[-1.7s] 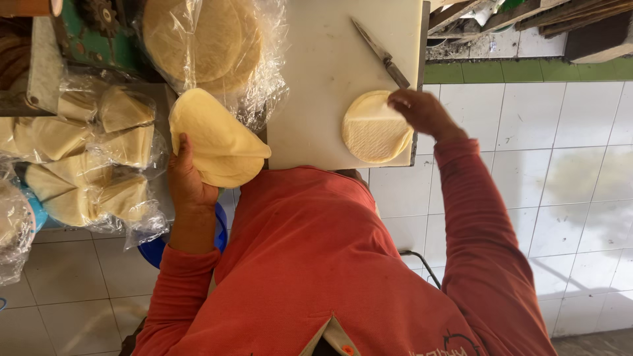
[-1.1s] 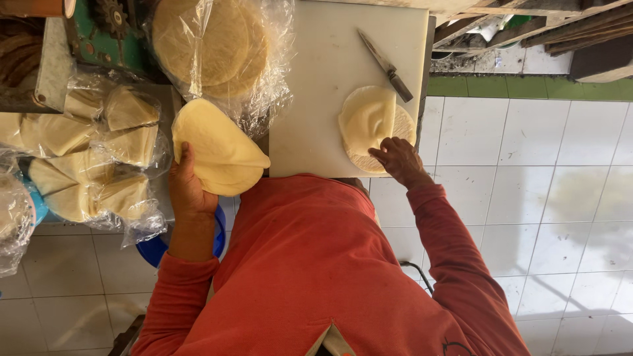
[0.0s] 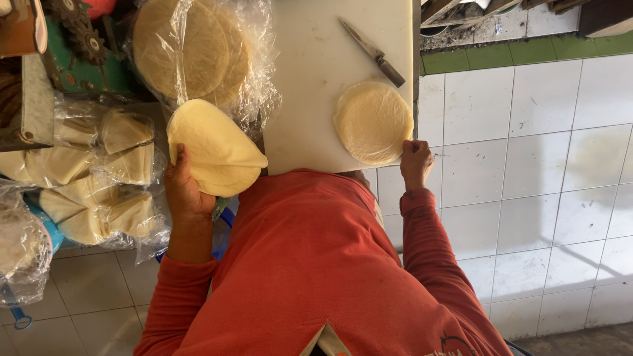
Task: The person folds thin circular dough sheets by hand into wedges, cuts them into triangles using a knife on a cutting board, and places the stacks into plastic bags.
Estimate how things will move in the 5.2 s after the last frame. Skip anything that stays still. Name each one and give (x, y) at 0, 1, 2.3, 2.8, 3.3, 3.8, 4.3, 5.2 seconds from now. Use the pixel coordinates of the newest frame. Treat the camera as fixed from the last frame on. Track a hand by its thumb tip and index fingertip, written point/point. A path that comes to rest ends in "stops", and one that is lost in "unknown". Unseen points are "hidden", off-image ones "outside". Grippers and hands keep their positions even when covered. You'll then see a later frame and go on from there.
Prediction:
bunch of round dough sheets: (214, 148) (217, 147) (218, 147) (250, 140) (283, 133) (304, 146) (303, 155) (223, 158)
thin round dough sheet: hidden hidden hidden hidden hidden (322, 145) (347, 152) (377, 122)
left hand: (179, 147)/(189, 134) (182, 145)/(189, 131) (184, 144)/(192, 131) (218, 133)/(230, 122) (281, 141)/(286, 126) (295, 148)/(307, 131) (288, 141)/(303, 129) (204, 155)/(211, 143)
right hand: (406, 141)/(410, 145) (397, 132)/(400, 134) (402, 139)/(403, 142) (356, 136)/(363, 127) (293, 165)/(291, 158) (337, 140)/(332, 139) (363, 139)/(356, 135) (362, 150)/(359, 137)

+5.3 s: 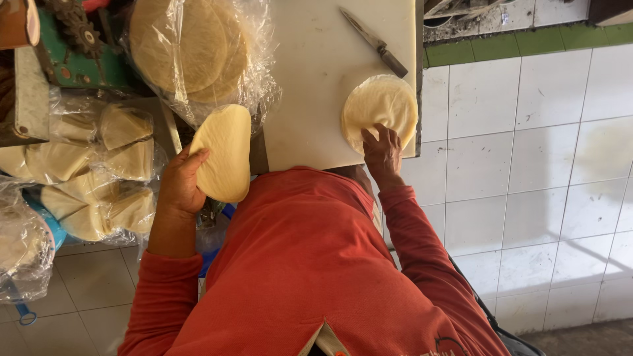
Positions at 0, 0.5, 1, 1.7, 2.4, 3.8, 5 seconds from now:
bunch of round dough sheets: (224, 153) (228, 150) (244, 144) (310, 138) (310, 132) (315, 131) (325, 145)
left hand: (203, 151)/(210, 140) (207, 148)/(214, 135) (236, 156)/(239, 140) (305, 154)/(312, 129) (317, 164)/(318, 161) (322, 166)/(325, 161) (313, 146)/(317, 142)
right hand: (365, 144)/(363, 130) (366, 147)/(371, 138) (389, 136)/(399, 128) (319, 151)/(315, 132) (325, 149)/(324, 142) (327, 151)/(326, 144) (341, 146)/(341, 140)

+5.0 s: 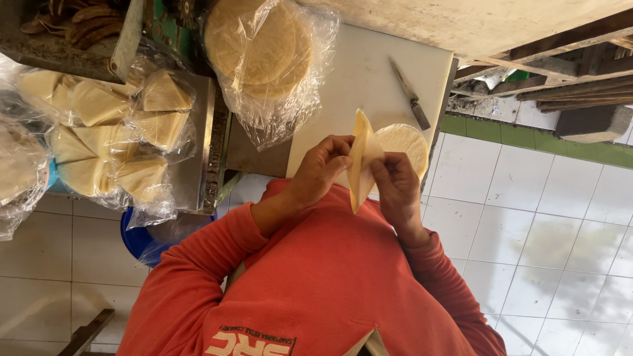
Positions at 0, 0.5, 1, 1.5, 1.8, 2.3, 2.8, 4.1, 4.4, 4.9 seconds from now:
bunch of round dough sheets: (360, 158) (363, 150) (370, 168) (363, 172) (359, 168) (340, 156) (251, 121) (245, 137) (256, 141) (254, 140)
thin round dough sheet: hidden hidden hidden hidden hidden (383, 167) (385, 192) (388, 151) stops
left hand: (350, 156)/(352, 154) (364, 158)/(370, 131) (360, 169)/(371, 134) (349, 171)/(360, 163) (371, 172)/(377, 154) (323, 121)/(331, 132) (236, 85)/(255, 82) (233, 109)/(245, 109) (237, 108)/(250, 109) (241, 110)/(253, 110)
right hand: (375, 164)/(375, 158) (380, 167)/(377, 162) (393, 160)/(387, 155) (393, 159)/(393, 158) (370, 161)/(373, 157) (411, 153)/(402, 145) (411, 178)/(400, 171) (393, 174)/(399, 182) (391, 173)/(393, 182) (392, 179)/(391, 185)

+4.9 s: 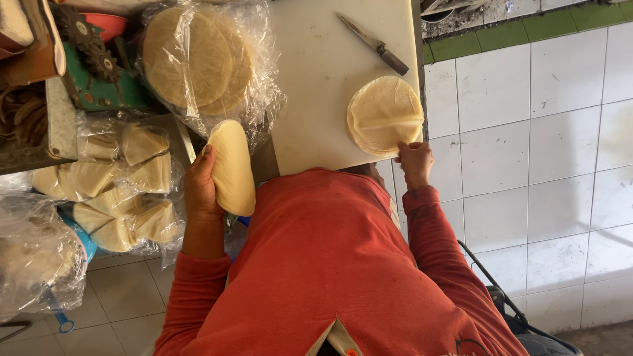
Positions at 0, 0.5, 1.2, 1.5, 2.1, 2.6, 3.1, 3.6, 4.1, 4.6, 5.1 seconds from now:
bunch of round dough sheets: (232, 168) (233, 170) (236, 173) (236, 170) (244, 165) (242, 167) (243, 165) (285, 143) (300, 130) (291, 141) (300, 148)
left hand: (207, 148)/(221, 140) (209, 149)/(223, 142) (210, 152)/(223, 144) (212, 150)/(227, 143) (220, 143)/(233, 138) (219, 146)/(232, 139) (220, 143)/(235, 137) (266, 129)/(280, 127) (306, 156)/(309, 145) (313, 161)/(312, 151) (321, 168)/(315, 156)
right hand: (400, 143)/(402, 149) (354, 126)/(361, 130) (354, 122)/(358, 126) (367, 124)/(372, 128) (392, 148)/(389, 143) (393, 153)/(390, 150) (371, 147)/(393, 117) (353, 130)/(359, 112) (326, 166)/(314, 139) (325, 180)/(315, 145) (341, 179)/(318, 147)

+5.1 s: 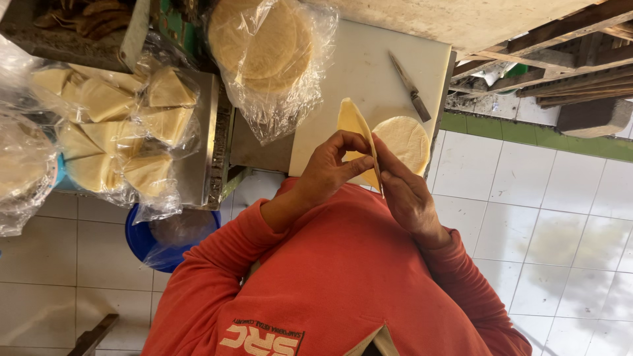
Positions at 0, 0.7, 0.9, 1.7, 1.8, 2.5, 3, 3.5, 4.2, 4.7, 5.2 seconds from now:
bunch of round dough sheets: (358, 136) (361, 142) (363, 144) (374, 155) (377, 156) (372, 157) (378, 156) (386, 146) (379, 151) (376, 142) (379, 158)
left hand: (370, 162)/(366, 149) (376, 167)/(375, 165) (376, 166)/(374, 165) (369, 160)/(366, 163) (372, 159)/(365, 157) (380, 173)/(379, 170) (376, 168)/(370, 168) (382, 174)/(378, 154) (385, 163)/(378, 141) (387, 153)/(384, 145) (383, 160)/(384, 153)
right hand: (389, 176)/(375, 141) (381, 182)/(382, 144) (380, 180)/(384, 145) (395, 174)/(388, 171) (398, 170)/(389, 170) (392, 176)/(382, 177) (410, 167)/(398, 160) (397, 162)/(398, 158) (388, 167)/(392, 165) (394, 169)/(406, 149) (403, 150)/(404, 143)

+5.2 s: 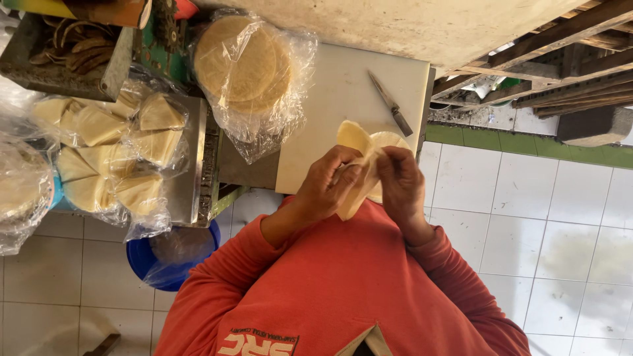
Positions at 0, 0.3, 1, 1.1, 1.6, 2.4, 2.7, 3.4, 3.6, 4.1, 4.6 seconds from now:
bunch of round dough sheets: (356, 166) (365, 157) (340, 169) (339, 163) (328, 166) (326, 164) (313, 154) (211, 136) (229, 146) (224, 145) (230, 143)
thin round dough sheet: hidden hidden hidden hidden hidden (349, 170) (348, 165) (422, 178) (401, 156) (394, 160) (388, 162)
left hand: (357, 168)/(359, 162) (357, 167)/(360, 156) (326, 136)/(334, 148) (317, 135)/(328, 144) (331, 136)/(344, 144) (327, 136)/(340, 139) (298, 117)/(301, 126) (204, 103)/(215, 101) (199, 113)/(214, 112) (202, 116)/(215, 114) (216, 116)/(227, 114)
right hand: (381, 158)/(382, 152) (379, 162)/(383, 155) (414, 145)/(395, 151) (401, 159)/(373, 158) (359, 165)/(343, 144) (364, 150)/(353, 151) (379, 157)/(364, 150) (423, 187)/(422, 177) (382, 151)/(379, 151) (369, 162)/(372, 161) (370, 163)/(382, 170)

